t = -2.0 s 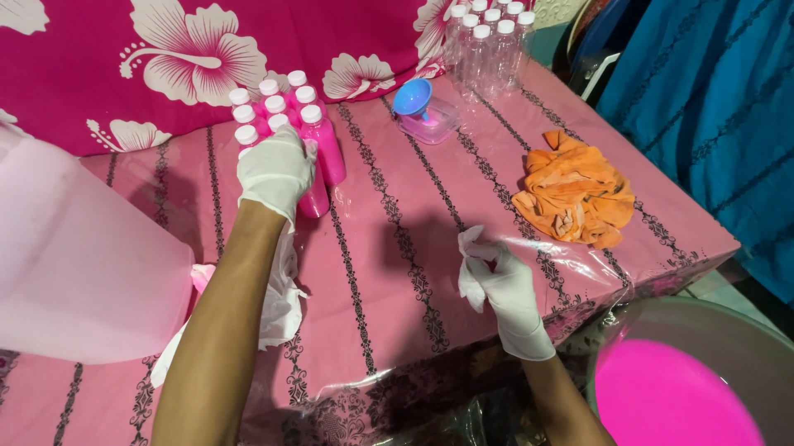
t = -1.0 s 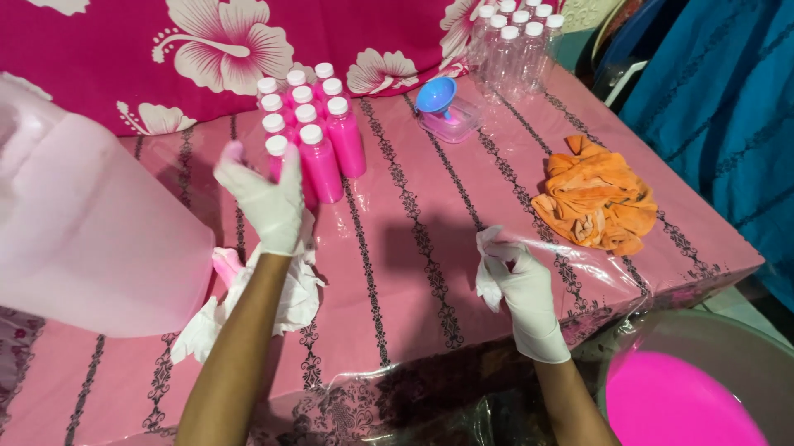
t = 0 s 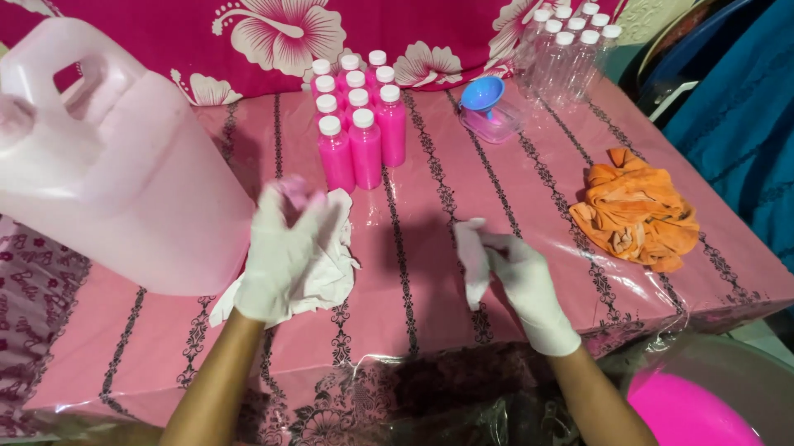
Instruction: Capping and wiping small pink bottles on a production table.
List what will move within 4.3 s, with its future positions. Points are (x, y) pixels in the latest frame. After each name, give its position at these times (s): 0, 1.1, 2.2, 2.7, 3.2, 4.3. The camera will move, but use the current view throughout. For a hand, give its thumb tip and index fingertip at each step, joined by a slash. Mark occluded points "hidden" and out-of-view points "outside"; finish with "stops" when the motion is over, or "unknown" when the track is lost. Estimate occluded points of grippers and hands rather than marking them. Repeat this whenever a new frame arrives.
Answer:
small crumpled white tissue: (471, 260) (333, 231) (290, 233) stops
large white tissue: (316, 266) (206, 230) (391, 213) (445, 254) (428, 259) (448, 266)
pink bottle with white cap: (336, 157) (336, 157) (336, 157) (336, 157) (338, 151) (436, 284)
left hand: (332, 198)/(308, 187) (174, 253)/(167, 250) (388, 283)/(390, 253) (390, 275)/(409, 228) (346, 130)/(322, 115) (485, 303)/(457, 248)
right hand: (480, 249)/(474, 239) (345, 223)/(328, 214) (449, 208)/(426, 225) (443, 246)/(430, 253) (468, 264)/(465, 261) (449, 276)/(441, 258)

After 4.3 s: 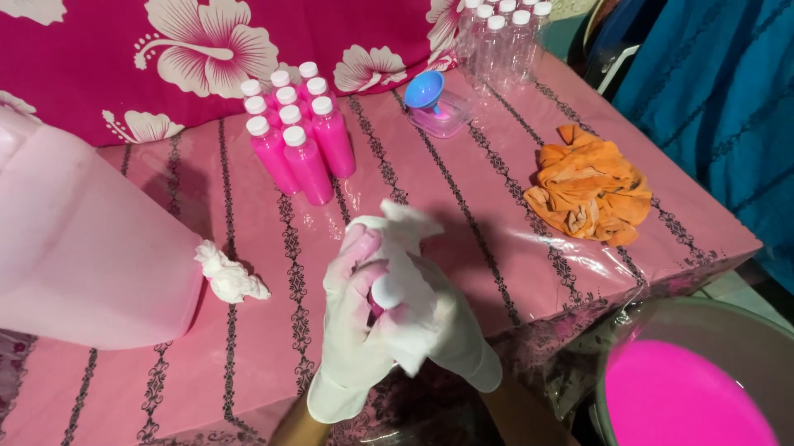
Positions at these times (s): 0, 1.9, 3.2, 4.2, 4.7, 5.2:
large white tissue: (403, 273) (350, 312) (429, 292) (504, 284) (530, 237) (463, 277)
pink bottle with white cap: (386, 297) (348, 324) (340, 345) (274, 238) (268, 181) (280, 175)
left hand: (420, 317)/(383, 266) (371, 281)/(298, 267) (296, 345)/(323, 315) (241, 218)/(250, 199) (261, 149)/(246, 149) (241, 126)/(239, 134)
right hand: (404, 284)/(394, 266) (378, 359)/(370, 318) (403, 332)/(398, 321) (495, 305)/(469, 340) (533, 237)/(475, 234) (453, 271)/(471, 245)

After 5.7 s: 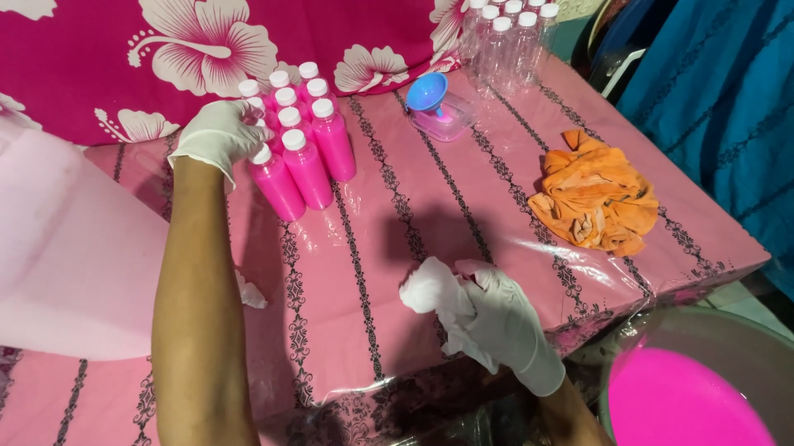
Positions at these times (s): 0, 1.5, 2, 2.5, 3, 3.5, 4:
large white tissue: (444, 304) (455, 333) (446, 278) (401, 268) (430, 242) (414, 268) (426, 321)
pink bottle with white cap: (261, 131) (322, 239) (404, 269) (381, 264) (377, 268) (369, 278) (406, 321)
left hand: (268, 135)/(261, 123) (287, 177)/(285, 185) (389, 254)/(383, 236) (385, 244)/(381, 228) (384, 239)/(365, 239) (359, 261)/(345, 262) (430, 316)/(409, 313)
right hand: (442, 300)/(448, 272) (474, 319)/(459, 293) (468, 302)/(448, 285) (377, 297)/(379, 261) (393, 269)/(409, 258) (415, 284)/(418, 256) (411, 302)/(410, 285)

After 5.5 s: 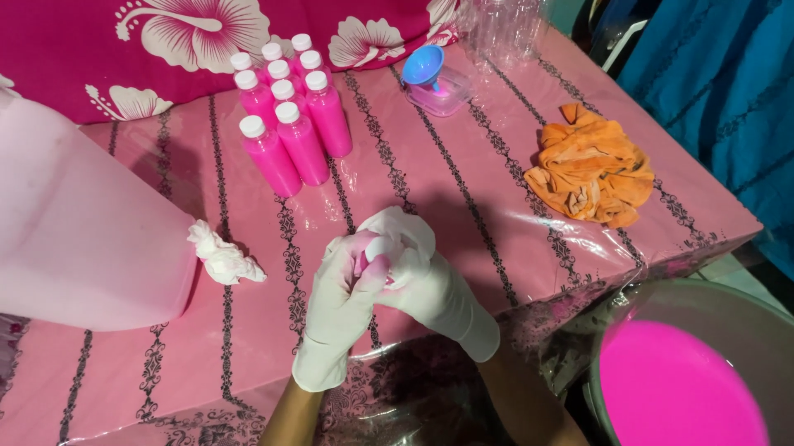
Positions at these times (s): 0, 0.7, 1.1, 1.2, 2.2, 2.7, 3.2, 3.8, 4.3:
large white tissue: (401, 242) (425, 253) (392, 287) (388, 303) (374, 290) (344, 335) (416, 346) (400, 276) (397, 281)
pink bottle with white cap: (382, 260) (367, 274) (359, 267) (360, 270) (330, 256) (373, 320) (329, 311) (202, 139) (229, 115)
left hand: (383, 258)/(388, 251) (371, 270)/(355, 253) (366, 247)/(348, 255) (368, 245)/(341, 251) (321, 235)/(305, 244) (336, 270)/(338, 286) (297, 263)/(288, 287) (176, 74)/(142, 106) (210, 66)/(186, 84)
right hand: (360, 295)/(382, 271) (391, 278)/(389, 301) (382, 320)/(385, 302) (400, 323)/(396, 314) (376, 292)/(372, 275) (361, 282)/(352, 290) (441, 331)/(392, 319) (407, 288)/(412, 292) (416, 289)/(428, 289)

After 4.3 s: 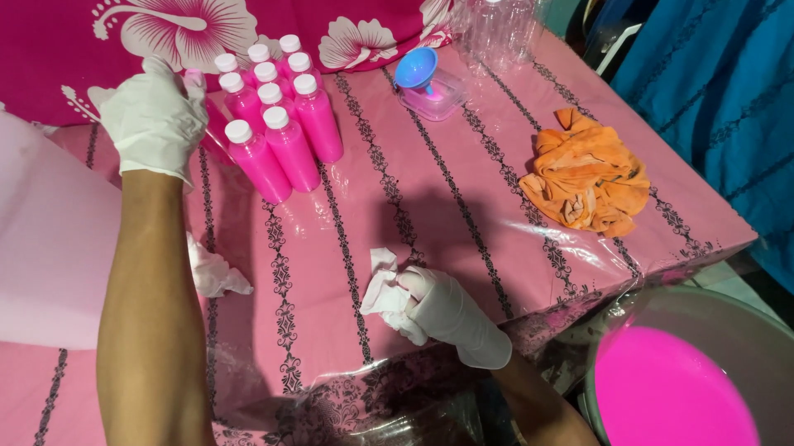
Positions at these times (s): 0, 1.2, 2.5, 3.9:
large white tissue: (390, 295) (389, 293) (447, 239) (411, 321)
pink bottle with white cap: (213, 121) (241, 110) (243, 117) (243, 117)
pink bottle with white cap: (318, 119) (318, 119) (395, 226) (394, 240)
left hand: (194, 70)/(168, 89) (245, 68)/(213, 87) (383, 209)/(366, 194) (436, 340)/(420, 301)
right hand: (409, 303)/(421, 303) (405, 300)/(409, 303) (449, 245)/(454, 228) (416, 334)/(393, 311)

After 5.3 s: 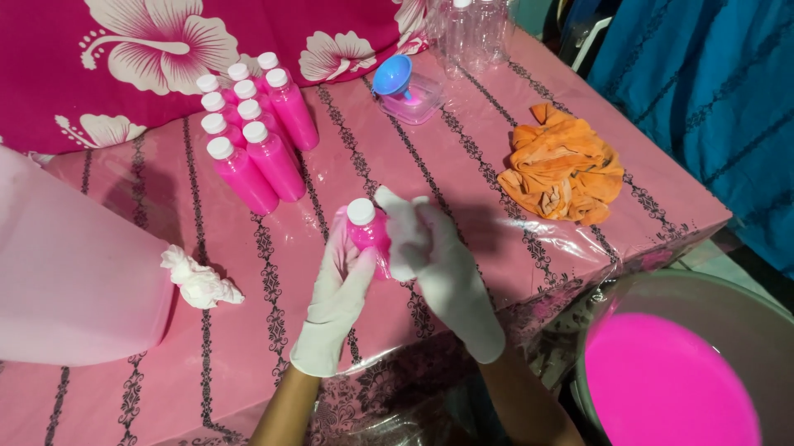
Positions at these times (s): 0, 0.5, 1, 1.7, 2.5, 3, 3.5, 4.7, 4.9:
large white tissue: (403, 232) (405, 257) (399, 217) (386, 238) (378, 237) (398, 257) (374, 294) (465, 287) (410, 299)
pink bottle with white cap: (370, 238) (370, 239) (369, 239) (356, 239) (356, 245) (349, 258) (351, 303) (382, 317) (391, 313)
left hand: (373, 253)/(344, 208) (346, 243)/(345, 213) (367, 216)/(361, 223) (363, 226)/(338, 232) (360, 216)/(336, 228) (359, 228)/(326, 257) (326, 277)/(311, 326) (326, 289)/(313, 339) (363, 284)/(335, 338)
right hand: (406, 247)/(418, 202) (385, 265)/(409, 260) (392, 230)/(394, 221) (371, 255)/(364, 250) (365, 254)/(367, 258) (390, 253)/(399, 240) (382, 279)/(360, 276) (488, 281)/(457, 272) (400, 336)/(391, 291)

